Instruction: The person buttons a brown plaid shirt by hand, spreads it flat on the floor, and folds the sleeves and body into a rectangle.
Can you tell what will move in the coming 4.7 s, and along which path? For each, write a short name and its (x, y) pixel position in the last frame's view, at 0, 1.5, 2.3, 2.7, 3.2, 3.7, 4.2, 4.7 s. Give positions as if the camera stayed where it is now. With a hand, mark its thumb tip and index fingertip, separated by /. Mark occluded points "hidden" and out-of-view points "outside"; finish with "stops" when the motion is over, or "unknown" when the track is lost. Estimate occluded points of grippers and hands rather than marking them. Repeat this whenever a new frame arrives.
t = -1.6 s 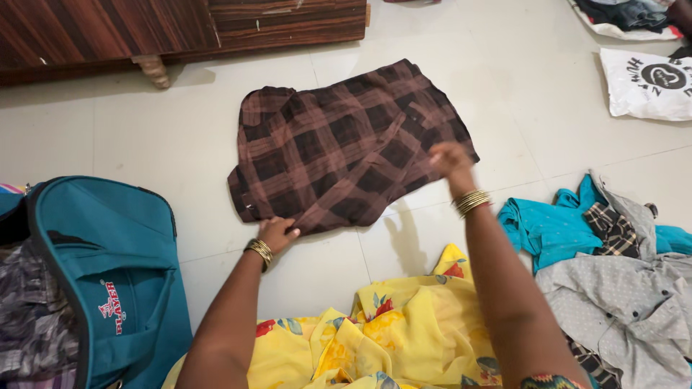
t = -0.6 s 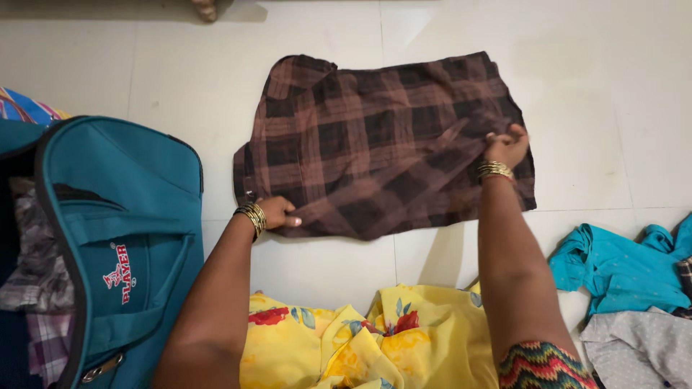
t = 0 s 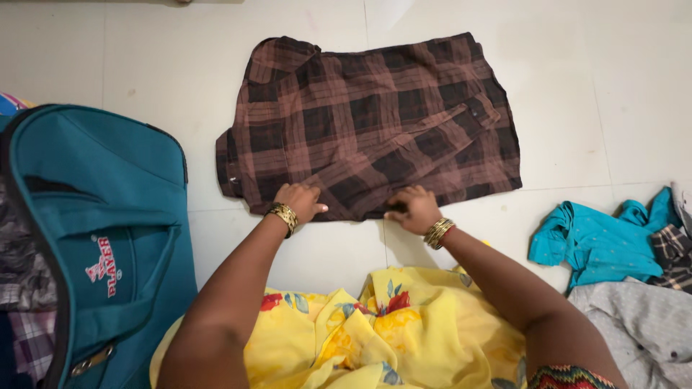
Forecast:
brown plaid shirt: (371, 130) (371, 139) (372, 143) (375, 169) (356, 163) (365, 179) stops
left hand: (327, 208)/(313, 201) (328, 230)/(319, 190) (269, 225)/(271, 215) (254, 231)/(253, 228) (250, 223)/(244, 212) (335, 226)/(333, 193) (335, 221)/(337, 191) (343, 212)/(338, 176)
right hand: (389, 213)/(392, 205) (467, 169)/(470, 149) (505, 202)/(504, 192) (530, 170)/(530, 167) (481, 144)/(491, 145) (355, 211)/(352, 178) (443, 193)/(452, 164) (368, 127)/(367, 116)

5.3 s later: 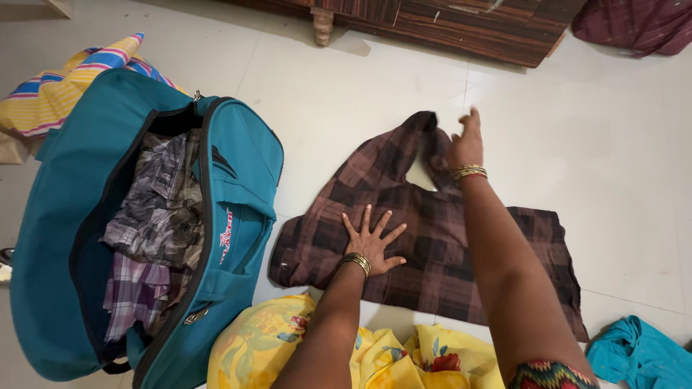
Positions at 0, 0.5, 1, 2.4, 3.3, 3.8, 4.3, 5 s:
brown plaid shirt: (424, 246) (428, 251) (433, 255) (426, 254) (438, 258) (417, 252) (407, 255) (421, 263)
left hand: (406, 262)/(405, 224) (406, 261)/(405, 224) (406, 262)/(399, 217) (400, 260)/(377, 230) (331, 196)/(344, 193) (311, 202)/(299, 210) (362, 197)/(355, 199) (384, 227)/(368, 194)
right hand: (451, 135)/(456, 125) (443, 165)/(459, 155) (559, 126)/(579, 125) (505, 298)/(509, 272) (607, 240)/(603, 238) (562, 241)/(564, 240) (541, 212)/(545, 217) (489, 235)/(497, 215)

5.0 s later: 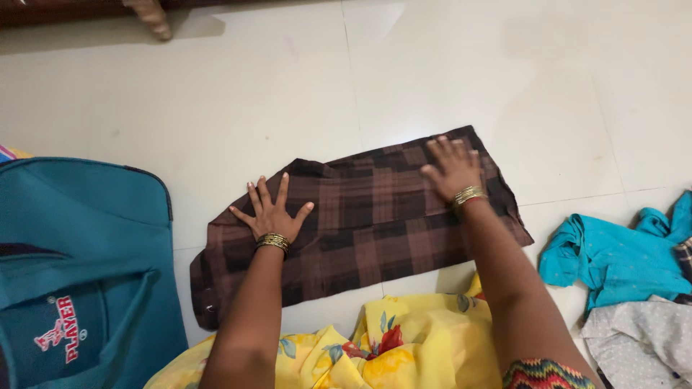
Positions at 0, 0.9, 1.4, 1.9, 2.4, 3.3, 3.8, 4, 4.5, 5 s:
brown plaid shirt: (362, 225) (367, 190) (345, 202) (345, 202) (348, 200) (362, 204) (362, 204) (362, 204) (362, 204) (371, 197)
left hand: (312, 202)/(285, 173) (240, 174)/(246, 171) (300, 214)/(276, 187) (303, 214)/(278, 184) (303, 214)/(277, 184) (306, 214)/(280, 183) (323, 206)/(297, 173) (313, 208)/(283, 176) (254, 219)/(231, 189) (251, 240)/(236, 236)
right hand: (423, 172)/(427, 148) (502, 129)/(500, 130) (416, 162)/(416, 152) (505, 135)/(499, 139) (483, 136)/(490, 142) (403, 181)/(407, 152) (403, 174)/(417, 145) (379, 182)/(388, 153) (385, 182)/(395, 152) (386, 180)/(395, 151)

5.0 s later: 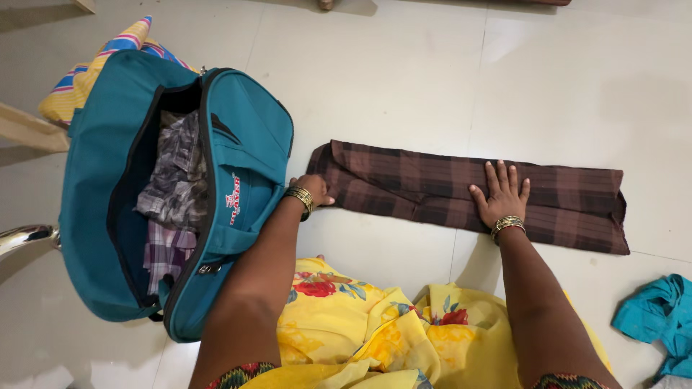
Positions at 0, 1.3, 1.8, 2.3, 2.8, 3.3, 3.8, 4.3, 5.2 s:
brown plaid shirt: (460, 193) (441, 195) (441, 195) (436, 196) (430, 189) (412, 186) (427, 190) (452, 196) (451, 194)
left hand: (334, 204)/(322, 197) (428, 200)/(417, 167) (429, 198)/(417, 165) (432, 198)/(419, 166) (434, 196)/(422, 162) (433, 197)/(426, 161) (440, 175)/(414, 156) (359, 191)/(351, 172) (391, 220)/(378, 215)
right hand: (472, 187)/(488, 164) (471, 191)/(489, 167) (553, 184)/(580, 169) (575, 204)/(620, 210) (526, 178)/(542, 170) (502, 167)/(522, 153) (456, 159)/(467, 131) (433, 266)/(412, 233) (437, 255)/(416, 236)

